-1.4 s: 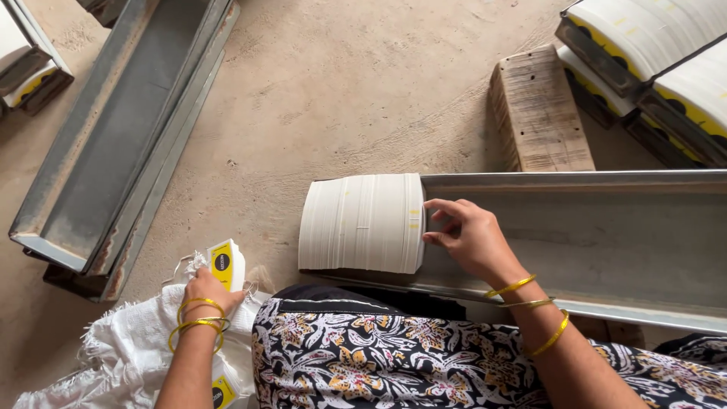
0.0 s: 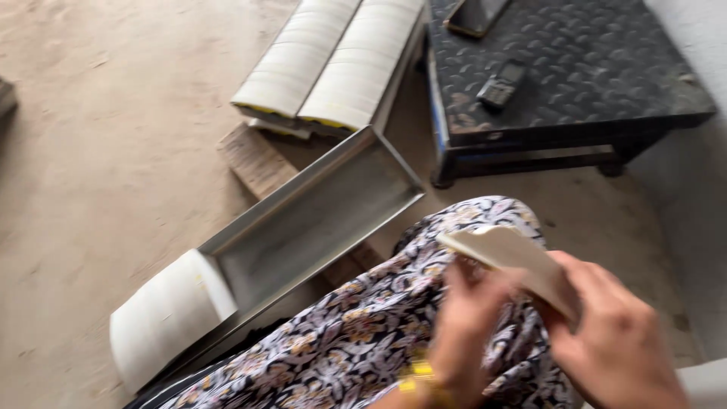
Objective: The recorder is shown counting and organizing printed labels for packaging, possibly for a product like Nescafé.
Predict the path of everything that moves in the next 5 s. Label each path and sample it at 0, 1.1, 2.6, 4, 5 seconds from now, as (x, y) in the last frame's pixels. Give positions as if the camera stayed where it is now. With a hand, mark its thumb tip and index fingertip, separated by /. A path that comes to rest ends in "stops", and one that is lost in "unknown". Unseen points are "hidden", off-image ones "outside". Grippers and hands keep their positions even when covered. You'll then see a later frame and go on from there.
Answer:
stack of yellow and white labels: (511, 261) (535, 261) (554, 270) (513, 252) (335, 248)
left hand: (508, 274)/(487, 246) (494, 277)/(486, 233) (532, 233)/(524, 201) (440, 252)/(451, 217) (296, 239)/(293, 196)
right hand: (551, 298)/(562, 243) (565, 303)/(544, 236) (523, 283)/(549, 244) (512, 278)/(531, 227) (343, 253)/(362, 228)

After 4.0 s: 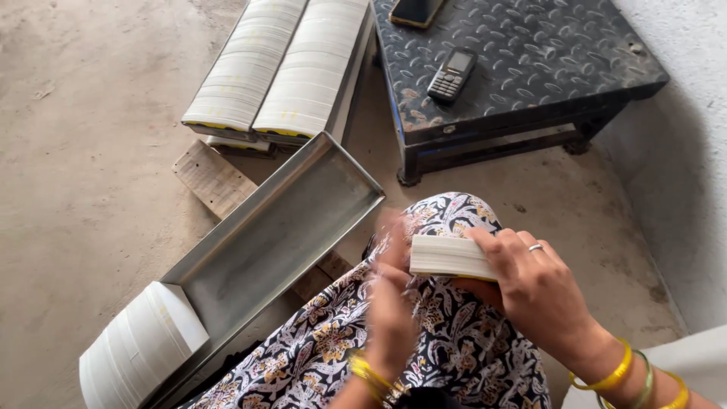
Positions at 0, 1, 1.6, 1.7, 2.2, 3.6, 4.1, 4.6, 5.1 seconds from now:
stack of yellow and white labels: (453, 257) (294, 261) (181, 285) stops
left hand: (380, 263)/(398, 223) (240, 259)/(233, 215) (120, 305)/(118, 297) (148, 302)/(137, 292) (183, 333)/(168, 293) (192, 330)/(192, 286) (205, 330)/(177, 293) (188, 344)/(191, 313) (202, 332)/(201, 299)
right hand: (460, 281)/(473, 228) (290, 269)/(311, 241) (168, 288)/(195, 266) (174, 280)/(194, 261) (206, 300)/(173, 258) (212, 297)/(179, 258) (207, 310)/(177, 257) stops

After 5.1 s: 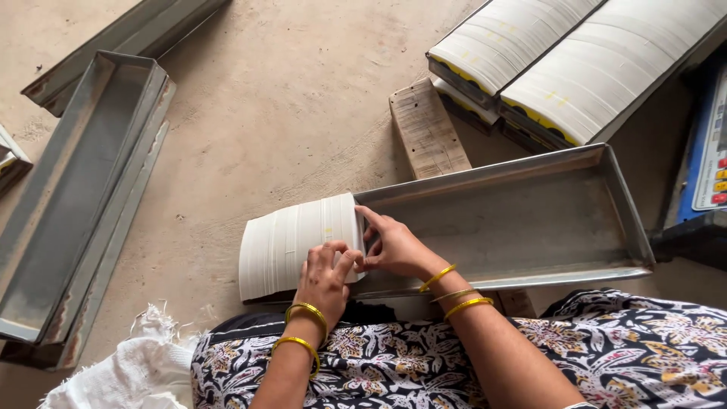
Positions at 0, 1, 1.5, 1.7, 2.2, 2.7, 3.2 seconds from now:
left hand: (341, 287)/(357, 258) (345, 290)/(356, 249) (345, 279)/(345, 233) (343, 281)/(344, 234) (358, 216)/(348, 186) (355, 215)/(345, 190) (348, 215)/(333, 189)

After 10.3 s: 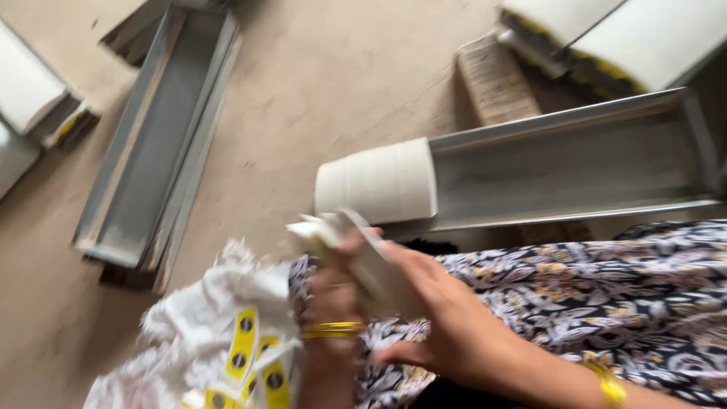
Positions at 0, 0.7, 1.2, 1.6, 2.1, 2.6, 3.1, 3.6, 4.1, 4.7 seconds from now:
stack of yellow and white labels: (361, 259) outside outside outside outside outside outside outside outside outside
left hand: (348, 238)/(368, 232) outside/(698, 216) outside outside outside outside outside outside outside outside
right hand: (384, 355)/(391, 244) outside outside outside outside outside outside outside outside outside

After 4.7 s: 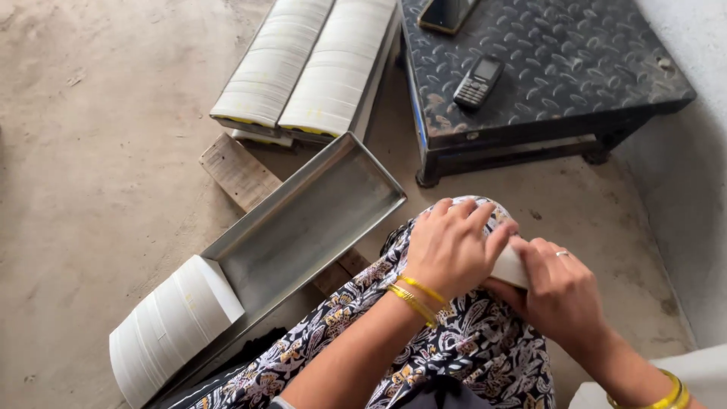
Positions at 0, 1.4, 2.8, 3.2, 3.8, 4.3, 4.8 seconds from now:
stack of yellow and white labels: (507, 265) (222, 265) (228, 253) (227, 251) (231, 248) (234, 252) hidden
left hand: (508, 234)/(489, 206) (233, 297)/(200, 268) (238, 291)/(221, 255) (236, 289)/(224, 249) (226, 246)/(212, 226) (228, 253)/(204, 235) outside
right hand: (488, 281)/(515, 239) (228, 261)/(232, 237) (246, 258)/(227, 229) (242, 258)/(227, 227) (251, 265)/(225, 224) (259, 263)/(231, 228) (260, 257)/(245, 233)

